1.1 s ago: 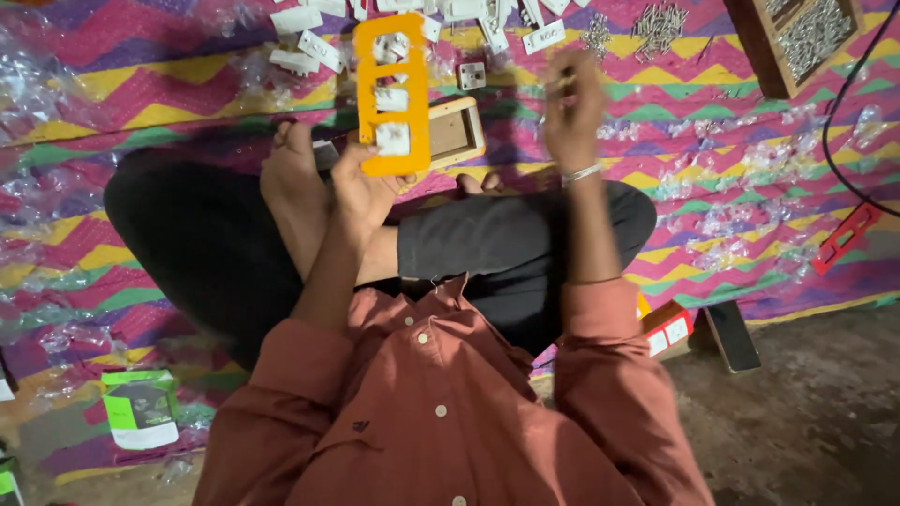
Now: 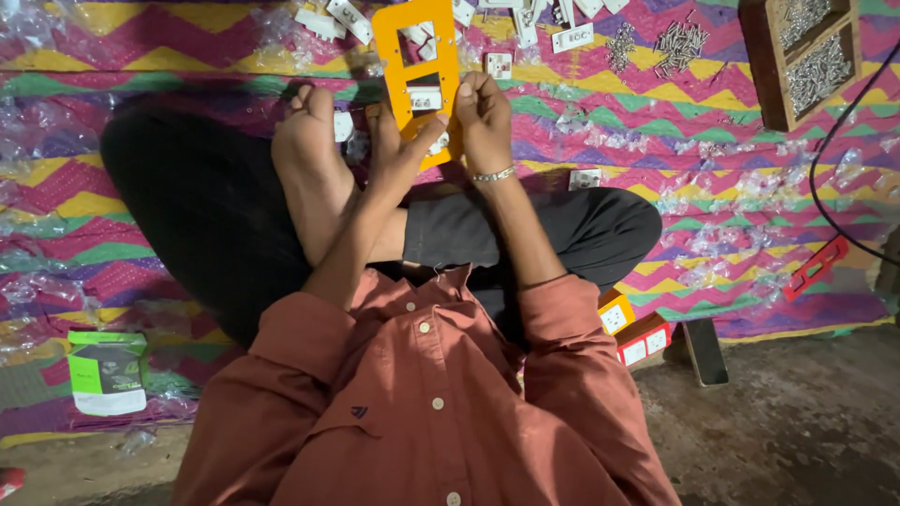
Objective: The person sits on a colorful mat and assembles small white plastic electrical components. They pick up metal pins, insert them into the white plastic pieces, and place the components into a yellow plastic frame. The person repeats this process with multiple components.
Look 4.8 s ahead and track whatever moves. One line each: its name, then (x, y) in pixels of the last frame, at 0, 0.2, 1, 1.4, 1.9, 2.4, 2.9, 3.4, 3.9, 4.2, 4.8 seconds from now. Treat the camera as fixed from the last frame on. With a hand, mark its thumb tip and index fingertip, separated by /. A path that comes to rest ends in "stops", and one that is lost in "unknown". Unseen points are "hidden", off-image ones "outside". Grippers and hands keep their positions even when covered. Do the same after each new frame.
yellow plastic switch frame with white modules: (422, 82) (419, 86) (418, 89) (414, 84) (408, 86) (392, 81) (400, 83) (402, 84) (391, 81) (402, 90) (449, 95)
left hand: (436, 123)/(430, 102) (434, 120)/(437, 106) (439, 117)/(442, 105) (436, 116)/(433, 99) (425, 115)/(423, 96) (414, 107)/(412, 86) (421, 111)/(418, 89) (421, 112)/(415, 93) (407, 122)/(402, 84) (398, 133)/(416, 103) (441, 135)/(446, 104)
right hand: (461, 76)/(456, 87) (462, 82)/(458, 90) (449, 107)/(453, 99) (441, 111)/(447, 101) (433, 107)/(441, 92) (438, 114)/(433, 93) (458, 111)/(441, 95) (457, 110)/(427, 83) (494, 94)/(482, 88) (661, 29)/(672, 10) (683, 23)/(692, 18)

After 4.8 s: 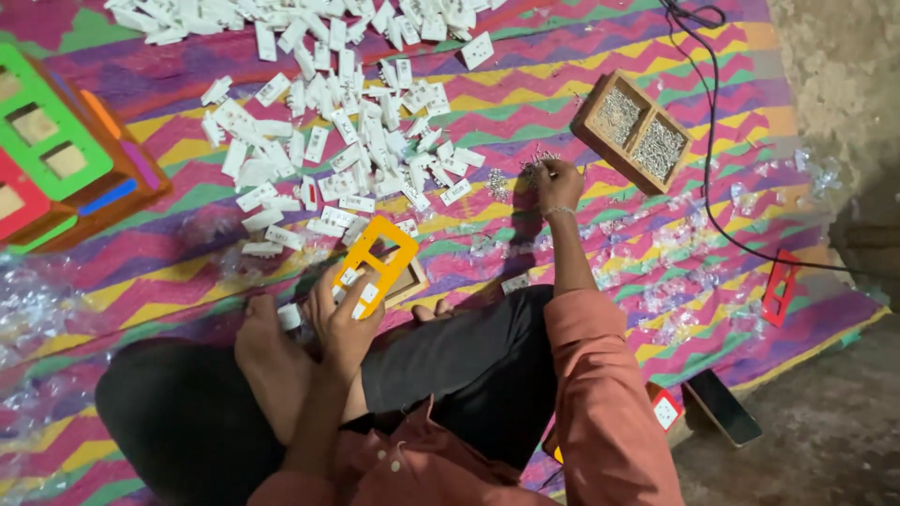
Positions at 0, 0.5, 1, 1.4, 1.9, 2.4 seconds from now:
small metal pin: (539, 164) (452, 236) (385, 294) hidden hidden hidden
right hand: (535, 156)/(541, 151) (454, 239)/(456, 234) (398, 295)/(392, 285) (377, 308)/(371, 300) (383, 313)/(381, 305) (386, 299)/(380, 288)

